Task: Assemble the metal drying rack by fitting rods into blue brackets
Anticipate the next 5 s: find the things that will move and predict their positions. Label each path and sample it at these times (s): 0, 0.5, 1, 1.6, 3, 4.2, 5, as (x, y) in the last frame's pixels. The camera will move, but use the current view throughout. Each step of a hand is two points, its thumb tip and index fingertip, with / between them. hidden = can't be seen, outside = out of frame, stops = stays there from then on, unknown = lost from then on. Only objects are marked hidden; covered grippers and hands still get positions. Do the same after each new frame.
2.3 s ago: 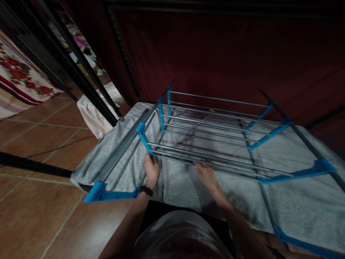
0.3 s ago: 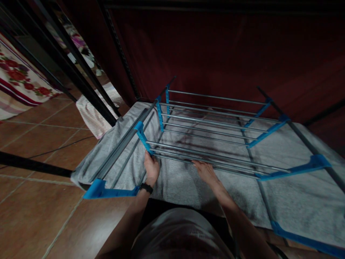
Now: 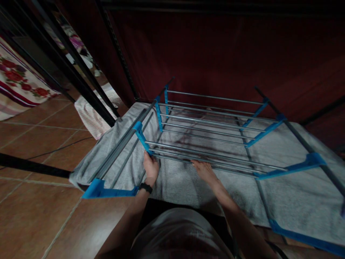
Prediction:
right hand: (194, 165)/(190, 162) (198, 167)/(196, 162) (198, 167)/(197, 165) (198, 166)/(196, 165) (201, 166)/(199, 165) (204, 167)/(204, 167) (204, 167)/(203, 166)

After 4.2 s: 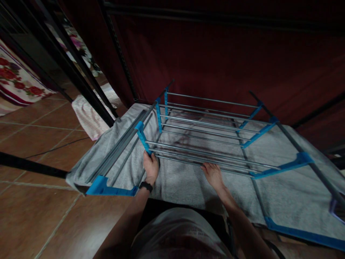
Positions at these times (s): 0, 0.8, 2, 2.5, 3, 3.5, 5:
left hand: (152, 155)/(150, 151) (153, 153)/(147, 148) (153, 152)/(151, 147) (152, 150)/(151, 147) (152, 150)/(150, 147) (175, 160)/(176, 153) (182, 157)/(181, 152)
right hand: (202, 167)/(202, 167) (202, 167)/(201, 166) (201, 164)/(198, 158) (199, 163)/(196, 159) (199, 162)/(196, 159) (198, 162)/(196, 158) (260, 169)/(262, 169)

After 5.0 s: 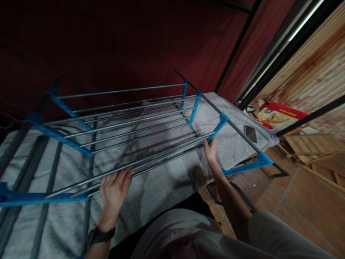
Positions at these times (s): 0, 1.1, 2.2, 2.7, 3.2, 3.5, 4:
left hand: (132, 175)/(130, 169) (132, 175)/(132, 169) (132, 175)/(132, 169) (135, 178)/(136, 172) (132, 176)/(133, 170) stops

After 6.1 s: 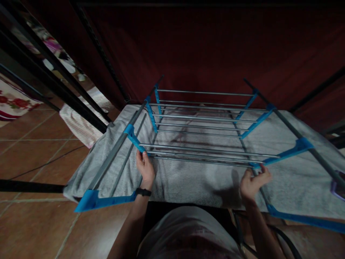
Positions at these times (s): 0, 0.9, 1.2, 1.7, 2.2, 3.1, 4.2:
right hand: (249, 170)/(261, 163) (210, 159)/(212, 159) (210, 159)/(212, 159) (209, 159)/(209, 156) (208, 158)/(210, 158) (208, 158)/(210, 158) (212, 159)/(215, 159)

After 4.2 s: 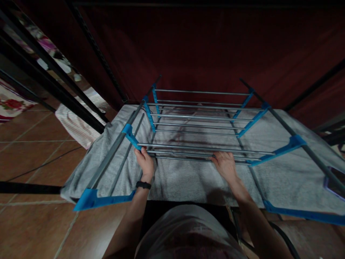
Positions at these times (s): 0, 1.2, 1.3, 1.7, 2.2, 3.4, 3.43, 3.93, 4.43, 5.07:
left hand: (143, 149)/(144, 150) (142, 147)/(135, 142) (142, 147)/(135, 142) (136, 144)/(139, 142) (136, 144)/(139, 142) (136, 144)/(139, 143) (136, 144)/(139, 143) (136, 144)/(138, 143) (142, 150)/(139, 145) (142, 209)/(146, 207)
right hand: (210, 158)/(213, 157) (214, 159)/(208, 156) (215, 156)/(211, 152) (211, 151)/(211, 149) (212, 150)/(213, 151) (200, 151)/(205, 152) stops

